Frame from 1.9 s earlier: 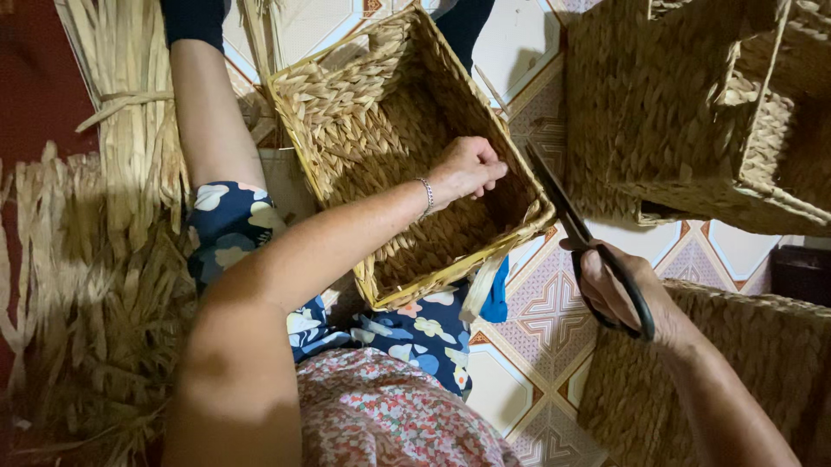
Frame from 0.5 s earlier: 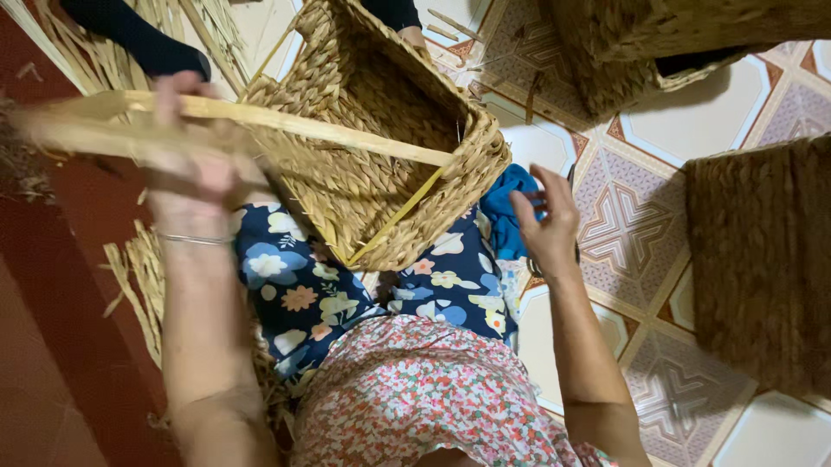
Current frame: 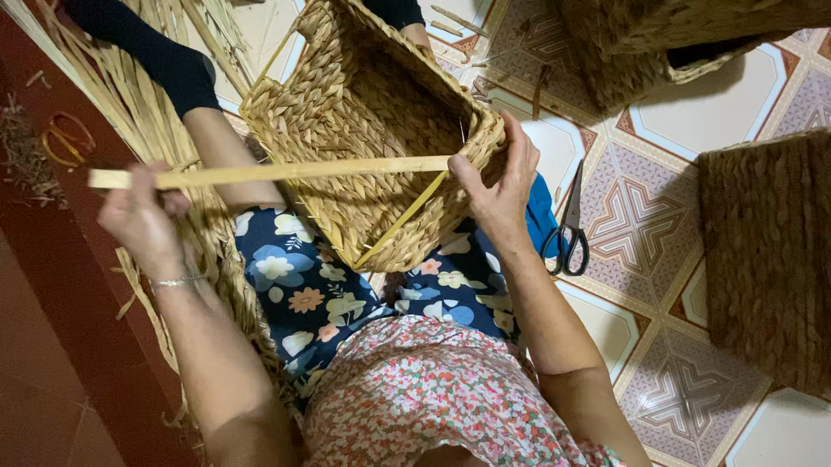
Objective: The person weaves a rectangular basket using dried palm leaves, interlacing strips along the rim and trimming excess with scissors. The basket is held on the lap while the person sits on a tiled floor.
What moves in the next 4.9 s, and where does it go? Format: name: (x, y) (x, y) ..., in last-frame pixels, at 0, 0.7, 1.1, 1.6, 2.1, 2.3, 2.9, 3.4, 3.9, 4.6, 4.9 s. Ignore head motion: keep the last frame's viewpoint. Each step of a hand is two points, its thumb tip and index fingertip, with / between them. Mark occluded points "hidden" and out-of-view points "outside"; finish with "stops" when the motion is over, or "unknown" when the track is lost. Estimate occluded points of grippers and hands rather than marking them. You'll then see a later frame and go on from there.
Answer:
long dried palm leaf strip: (270, 171) (282, 192) (286, 189) (289, 181) (287, 181) (288, 182) (336, 196) (337, 199) (496, 242) (371, 108) (260, 105)
left hand: (148, 168)/(167, 172) (442, 181)/(448, 155) (433, 189)/(439, 163) (434, 178)/(441, 171) (440, 185)/(437, 183) (434, 179)/(431, 182) (431, 186)/(433, 182) (441, 184)/(439, 183) (435, 189)/(443, 176) (437, 164)/(426, 175) (401, 176)/(396, 181)
right hand: (457, 163)/(505, 116) (492, 188)/(505, 167) (445, 223)/(438, 221) (426, 223)/(410, 204) (448, 211)/(436, 214) (438, 216)/(424, 210) (479, 214)/(467, 224) (445, 242)/(468, 264) (524, 312)/(496, 290) (415, 55)/(347, 61) (460, 193)/(449, 199)

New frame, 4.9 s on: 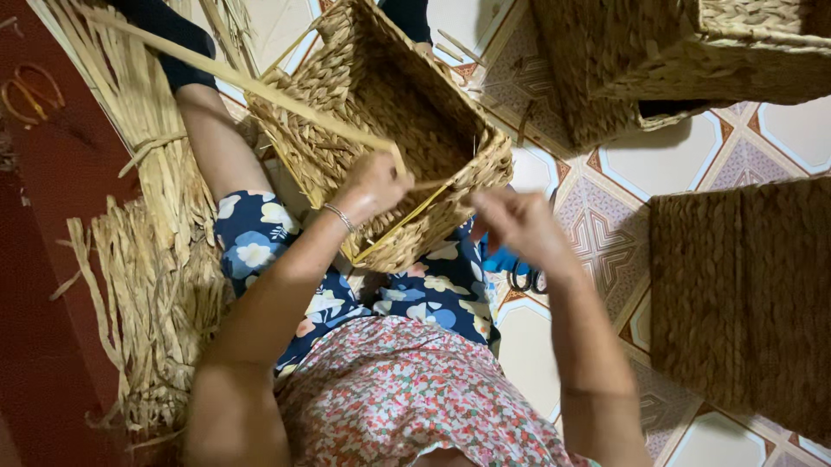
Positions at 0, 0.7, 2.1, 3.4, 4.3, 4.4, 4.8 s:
rectangular woven basket with yellow wire rim: (379, 132) (383, 131) (391, 117) (396, 111) (394, 117) stops
long dried palm leaf strip: (279, 100) (348, 153) (451, 207) (443, 269) (371, 198) (338, 154) (359, 136)
left hand: (409, 181)/(404, 185) (410, 192)/(398, 199) (410, 164)/(412, 167) (470, 225)/(458, 187) (354, 148)/(354, 152) (292, 114)/(296, 122) (387, 198)/(378, 179)
right hand: (474, 196)/(461, 201) (443, 217)/(437, 225) (466, 180)/(453, 178) (423, 387)/(444, 365) (449, 177)/(436, 174) (456, 185)/(449, 190) (470, 220)/(482, 222)

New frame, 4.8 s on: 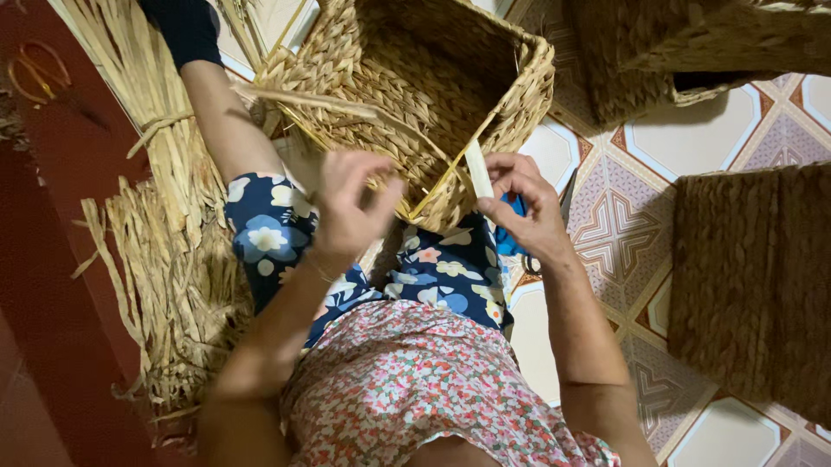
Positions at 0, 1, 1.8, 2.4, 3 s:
rectangular woven basket with yellow wire rim: (405, 97) (411, 105) (403, 96) (392, 103) (388, 98)
long dried palm leaf strip: (370, 114) (393, 226) (394, 181) (358, 155) (476, 196)
left hand: (398, 181)/(389, 161) (383, 161)/(375, 165) (355, 134)/(359, 135) (418, 190)/(404, 175) (443, 190)/(436, 183)
right hand: (485, 206)/(496, 209) (455, 261)/(424, 282) (449, 168)/(438, 163) (460, 203)/(477, 194) (484, 264)/(512, 265)

